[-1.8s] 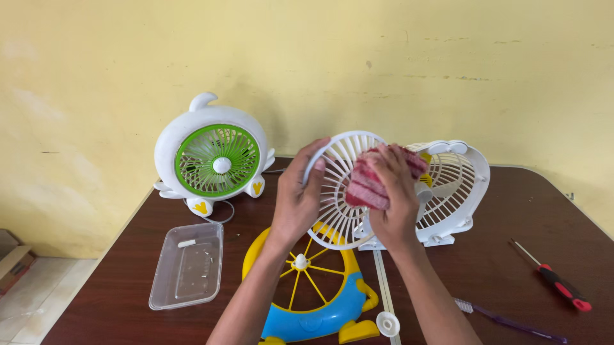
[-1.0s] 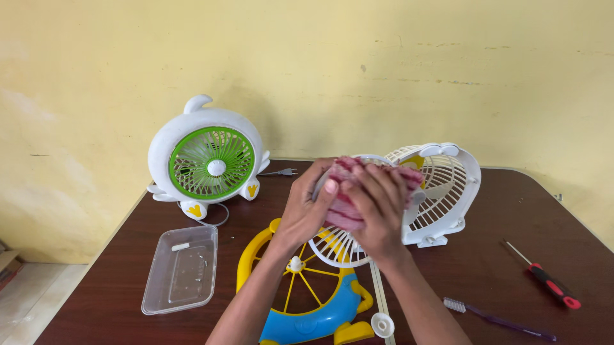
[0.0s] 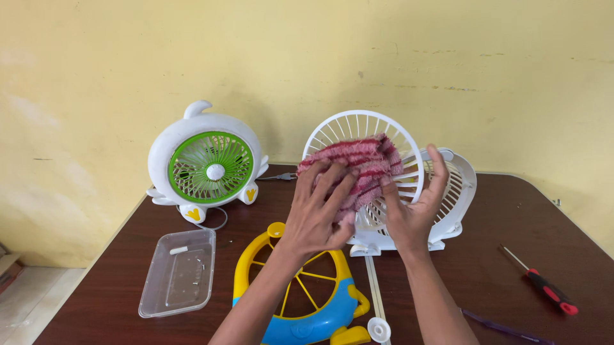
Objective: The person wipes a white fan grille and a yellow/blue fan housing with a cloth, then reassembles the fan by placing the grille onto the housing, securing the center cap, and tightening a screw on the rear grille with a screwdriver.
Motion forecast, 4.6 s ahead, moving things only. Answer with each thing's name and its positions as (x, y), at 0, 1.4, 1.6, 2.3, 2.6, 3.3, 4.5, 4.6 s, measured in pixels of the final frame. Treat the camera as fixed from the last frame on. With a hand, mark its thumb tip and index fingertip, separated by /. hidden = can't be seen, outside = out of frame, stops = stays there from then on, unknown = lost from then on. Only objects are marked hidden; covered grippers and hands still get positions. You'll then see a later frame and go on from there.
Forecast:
round white fan grille: (363, 171) (340, 166) (339, 167) (345, 184) (330, 181) (353, 178) (326, 185) (356, 173)
pink and red striped cloth: (353, 175) (338, 166) (334, 168) (324, 159) (335, 160) (284, 140) (323, 166) (324, 161)
left hand: (348, 215)/(351, 178) (331, 192)/(351, 167) (332, 195)/(348, 176) (310, 179)/(338, 152) (341, 191)/(367, 163) (289, 173)/(305, 139) (333, 195)/(353, 164) (328, 195)/(349, 164)
right hand: (380, 181)/(418, 153) (371, 190)/(379, 155) (375, 197)/(380, 157) (377, 181)/(389, 147) (376, 183)/(381, 150) (403, 170)/(408, 141) (370, 179)/(372, 153) (398, 172)/(403, 146)

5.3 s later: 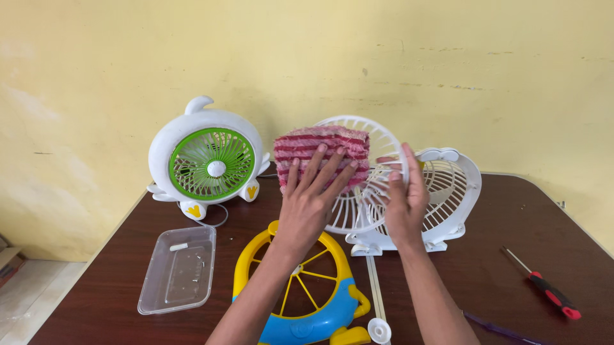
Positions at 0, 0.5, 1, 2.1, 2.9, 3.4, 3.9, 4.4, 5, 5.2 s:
round white fan grille: (353, 175) (307, 225) (392, 150) (327, 193) (367, 177) (414, 158) (353, 180) (388, 170) (425, 160) (469, 166)
pink and red striped cloth: (321, 160) (306, 163) (344, 173) (318, 158) (313, 158) (385, 200) (345, 175) (351, 177) (391, 195) (396, 199)
left hand: (337, 191)/(354, 161) (333, 187)/(351, 154) (348, 206)/(375, 180) (327, 190)/(349, 157) (316, 188)/(342, 155) (377, 234)/(410, 214) (343, 206)/(375, 178) (342, 201)/(376, 175) (381, 232)/(419, 208) (385, 232)/(428, 211)
right hand: (393, 174)/(402, 148) (349, 195)/(344, 168) (441, 167)/(456, 141) (378, 177)/(384, 149) (411, 168)/(420, 142) (466, 166)/(479, 144) (398, 171)/(401, 146) (434, 163)/(442, 140) (483, 163)/(492, 139) (536, 167)/(545, 144)

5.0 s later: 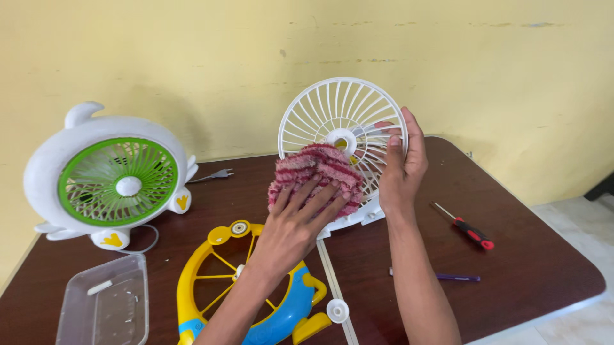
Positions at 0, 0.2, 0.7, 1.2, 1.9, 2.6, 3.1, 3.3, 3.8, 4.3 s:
round white fan grille: (342, 141) (383, 140) (495, 195) (488, 218) (468, 216) (461, 224) stops
pink and red striped cloth: (317, 182) (322, 185) (339, 202) (341, 210) (334, 210) (348, 212) (298, 210) (297, 208) (302, 231) (293, 227)
left hand: (314, 221)/(345, 191) (317, 221)/(353, 193) (326, 230)/(367, 207) (327, 235)/(367, 213) (324, 234)/(359, 211) (320, 226)/(345, 204) (277, 208)/(269, 205) (279, 213)/(269, 218) (302, 243)/(296, 218) (279, 235)/(270, 216)
right hand: (396, 134)/(401, 110) (441, 131)/(446, 107) (546, 198)/(554, 182) (526, 225)/(529, 218) (505, 217)/(505, 209) (414, 212)/(420, 181) (331, 215)/(316, 187) (308, 211)/(309, 179) (289, 228)/(294, 202) (286, 231)/(280, 214)

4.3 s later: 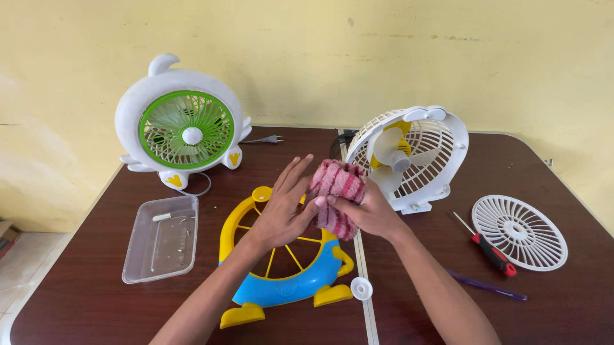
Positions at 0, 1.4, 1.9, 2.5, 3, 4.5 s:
pink and red striped cloth: (337, 196) (326, 249) (328, 246) (316, 251) (316, 246) (307, 210)
yellow and blue fan housing: (280, 251) (280, 251) (274, 244) (260, 229) stops
left hand: (321, 201)/(316, 183) (284, 231)/(266, 189) (246, 202)/(250, 179) (218, 196)/(235, 157) (220, 194)/(235, 160) (221, 199)/(241, 164)
right hand: (329, 199)/(326, 182) (325, 278)/(311, 244) (327, 272)/(314, 238) (319, 280)/(292, 260) (321, 284)/(294, 259) (305, 229)/(292, 210)

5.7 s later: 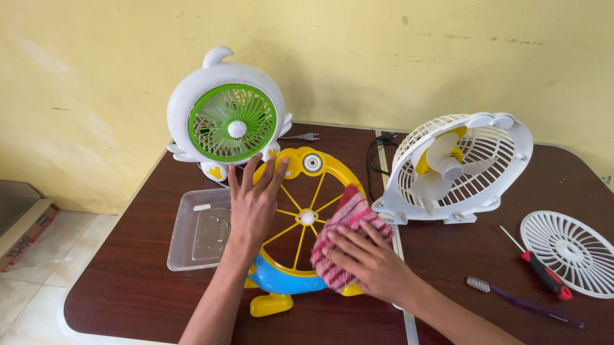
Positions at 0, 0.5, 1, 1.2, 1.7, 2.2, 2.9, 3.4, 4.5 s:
pink and red striped cloth: (349, 241) (345, 179) (350, 231) (336, 256) (339, 196) (345, 246) (342, 215) (340, 252) (345, 206)
yellow and blue fan housing: (306, 227) (307, 228) (306, 228) (307, 229) (305, 227) (304, 224) (303, 226) (302, 225) (287, 208)
left hand: (265, 190)/(284, 158) (267, 190)/(288, 158) (266, 191)/(287, 158) (266, 192)/(286, 158) (265, 197)/(283, 159) (261, 190)/(280, 156) (262, 193)/(282, 157) (261, 182)/(274, 152) (267, 174)/(263, 139)
right hand: (352, 267)/(327, 249) (337, 216)/(321, 192) (357, 260)/(332, 239) (350, 276)/(322, 262) (346, 230)/(321, 202) (362, 265)/(331, 247) (349, 251)/(328, 222) (355, 276)/(324, 263) (343, 211)/(347, 184)

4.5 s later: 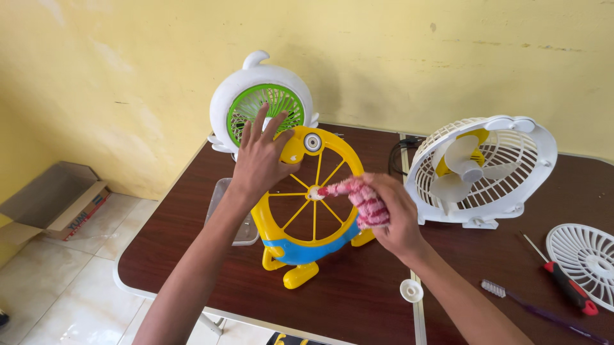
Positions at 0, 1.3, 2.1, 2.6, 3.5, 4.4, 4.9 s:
pink and red striped cloth: (363, 199) (301, 216) (328, 162) (328, 224) (336, 205) (339, 195) (343, 158)
yellow and blue fan housing: (309, 199) (309, 190) (308, 184) (309, 175) (302, 164) (308, 163) (307, 164)
left hand: (293, 166)/(291, 134) (291, 158)/(291, 129) (292, 149)/(296, 122) (295, 142)/(300, 117) (300, 141)/(302, 119) (296, 145)/(308, 112) (295, 147)/(309, 114)
right hand: (361, 204)/(366, 179) (300, 241)/(279, 224) (310, 181)/(309, 153) (352, 245)/(323, 233) (351, 211)/(331, 194) (352, 202)/(334, 182) (351, 167)/(345, 140)

